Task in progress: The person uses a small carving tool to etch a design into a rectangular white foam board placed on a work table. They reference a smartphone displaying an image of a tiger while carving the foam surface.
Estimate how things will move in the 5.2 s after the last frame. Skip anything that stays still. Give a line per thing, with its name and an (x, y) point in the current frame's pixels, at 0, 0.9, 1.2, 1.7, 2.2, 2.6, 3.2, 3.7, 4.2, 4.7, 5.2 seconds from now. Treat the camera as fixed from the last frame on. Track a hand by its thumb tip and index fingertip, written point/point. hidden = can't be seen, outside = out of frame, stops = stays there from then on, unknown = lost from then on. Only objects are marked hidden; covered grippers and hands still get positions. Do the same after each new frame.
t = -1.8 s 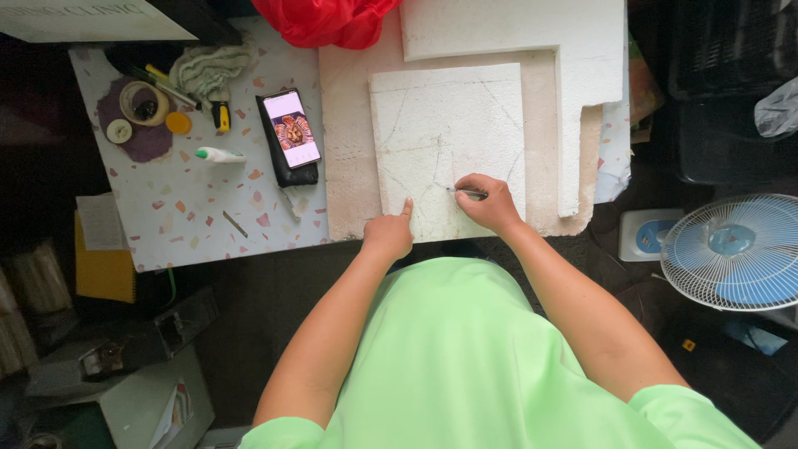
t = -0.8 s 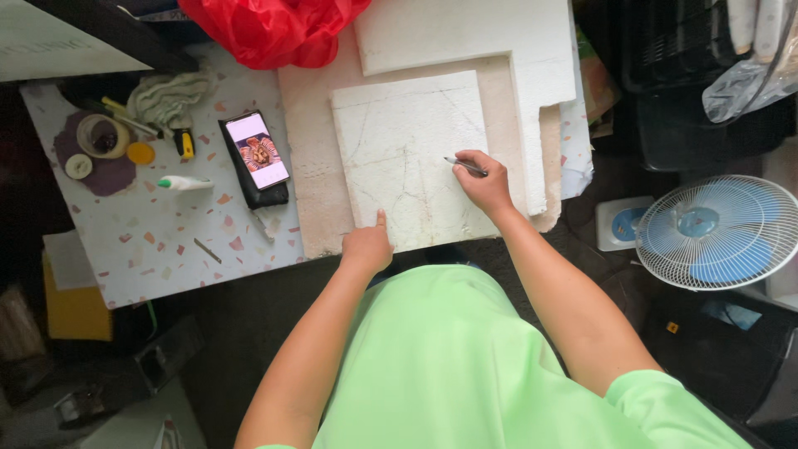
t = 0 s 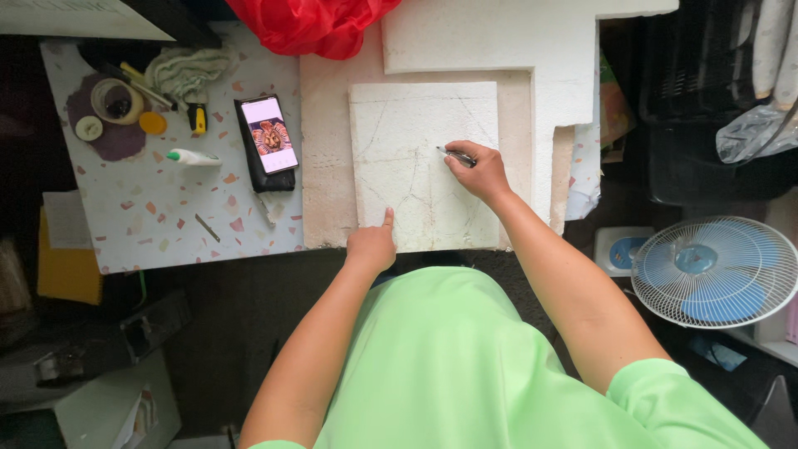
black and silver pen-like carving tool: (458, 155) (462, 158) (469, 167) (460, 156) (464, 159) (463, 156) (462, 155) (464, 157) (467, 164) (473, 171) (474, 180)
right hand: (448, 161)/(445, 149) (453, 164)/(449, 154) (458, 171)/(454, 164) (449, 162)/(448, 150) (452, 164)/(450, 155) (451, 160)/(448, 150) (452, 162)/(449, 151) (454, 163)/(449, 155) (457, 168)/(454, 160) (463, 176)/(460, 169) (463, 185)/(458, 178)

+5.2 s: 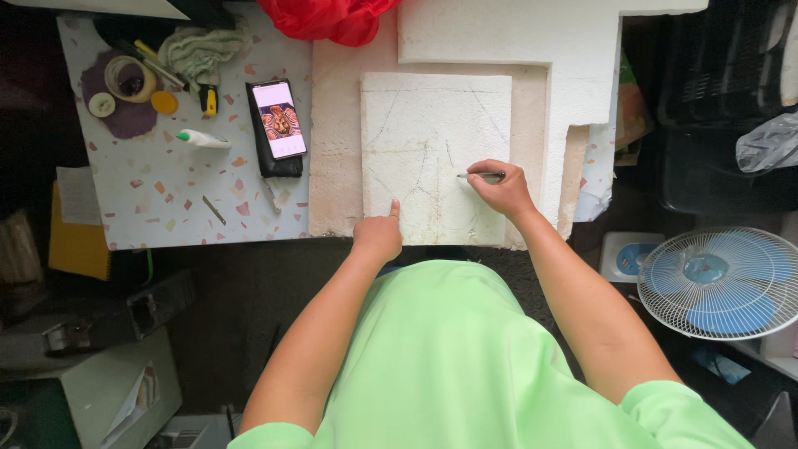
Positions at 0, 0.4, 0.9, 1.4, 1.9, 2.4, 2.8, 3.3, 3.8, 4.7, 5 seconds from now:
black and silver pen-like carving tool: (481, 175) (484, 179) (484, 180) (486, 180) (488, 182) (488, 183) (490, 187) (489, 187) (473, 207) stops
right hand: (470, 180)/(465, 172) (473, 183)/(469, 176) (474, 184)/(469, 177) (476, 184)/(470, 176) (477, 188)/(473, 182) (476, 188)/(472, 181) (479, 191)/(475, 184) (478, 192)/(474, 185) (461, 210)/(461, 199) stops

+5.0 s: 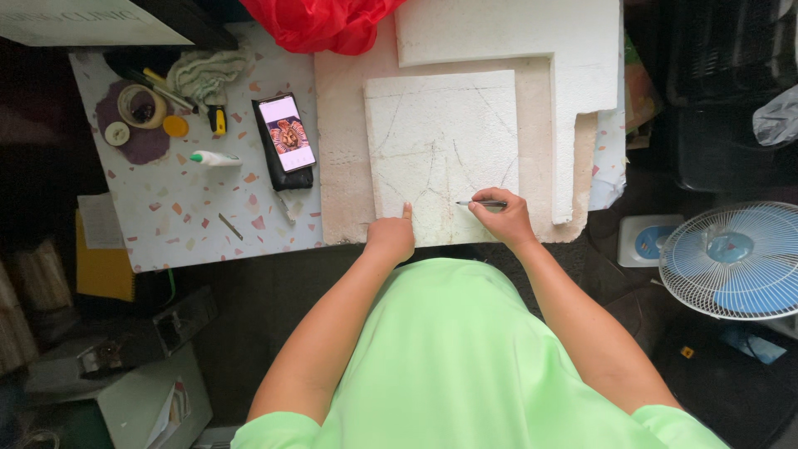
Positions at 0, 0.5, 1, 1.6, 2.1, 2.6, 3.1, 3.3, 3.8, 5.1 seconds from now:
black and silver pen-like carving tool: (481, 202) (479, 202) (481, 201) (485, 201) (485, 198) (466, 194) (474, 198) (475, 199) (481, 199) (482, 205)
left hand: (409, 242)/(404, 207) (410, 241)/(404, 208) (411, 240)/(404, 207) (411, 240)/(403, 208) (389, 197)/(385, 201) (312, 182)/(303, 152) (304, 182)/(292, 154) (306, 179)/(290, 151) (435, 213)/(439, 182) (438, 230)/(444, 193)
right hand: (471, 206)/(473, 199) (468, 207)/(471, 199) (470, 206)/(473, 197) (473, 204)/(476, 196) (475, 203)/(477, 194) (452, 199)/(457, 188) (460, 202)/(466, 192) (462, 203)/(468, 192) (470, 201)/(475, 192) (471, 208)/(473, 197)

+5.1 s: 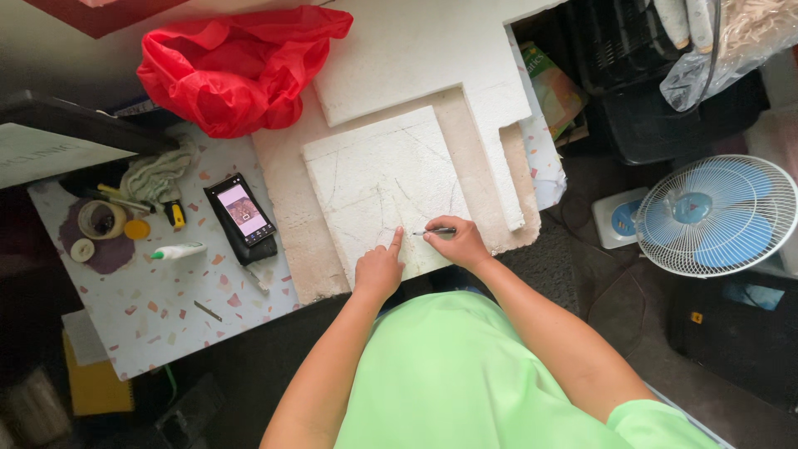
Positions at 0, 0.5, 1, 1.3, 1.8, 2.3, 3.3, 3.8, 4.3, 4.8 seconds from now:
black and silver pen-like carving tool: (435, 232) (440, 226) (444, 222) (446, 219) (452, 218) (439, 226) (446, 215) (412, 226) (417, 228) (409, 226)
left hand: (403, 265)/(399, 229) (403, 265)/(400, 229) (403, 266)/(400, 231) (402, 265)/(400, 231) (398, 268)/(387, 232) (389, 267)/(372, 233) stops
right hand: (426, 237)/(425, 227) (430, 230)/(430, 221) (434, 225)/(436, 216) (436, 222)/(439, 213) (442, 224)/(444, 214) (431, 233)/(432, 223) (439, 220)/(441, 211) (403, 234)/(404, 223) (411, 234)/(409, 225) (402, 233)/(400, 225)

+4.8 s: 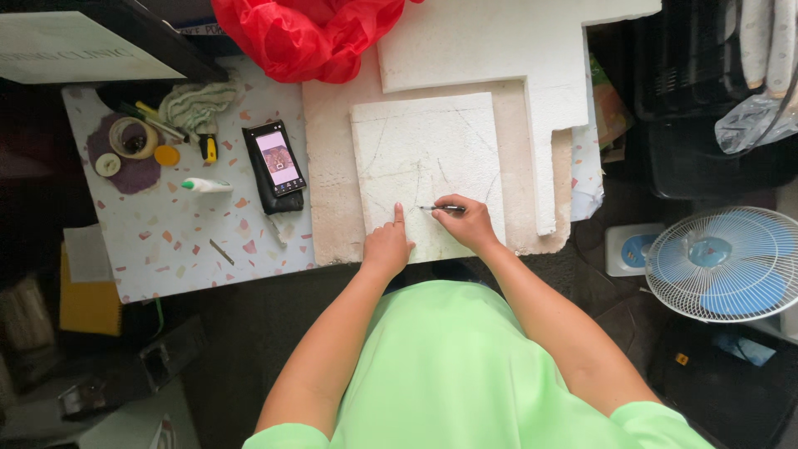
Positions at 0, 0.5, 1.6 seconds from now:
black and silver pen-like carving tool: (443, 207) (446, 209) (460, 219)
right hand: (434, 213)/(434, 204) (438, 216)/(438, 206) (449, 223)/(449, 215)

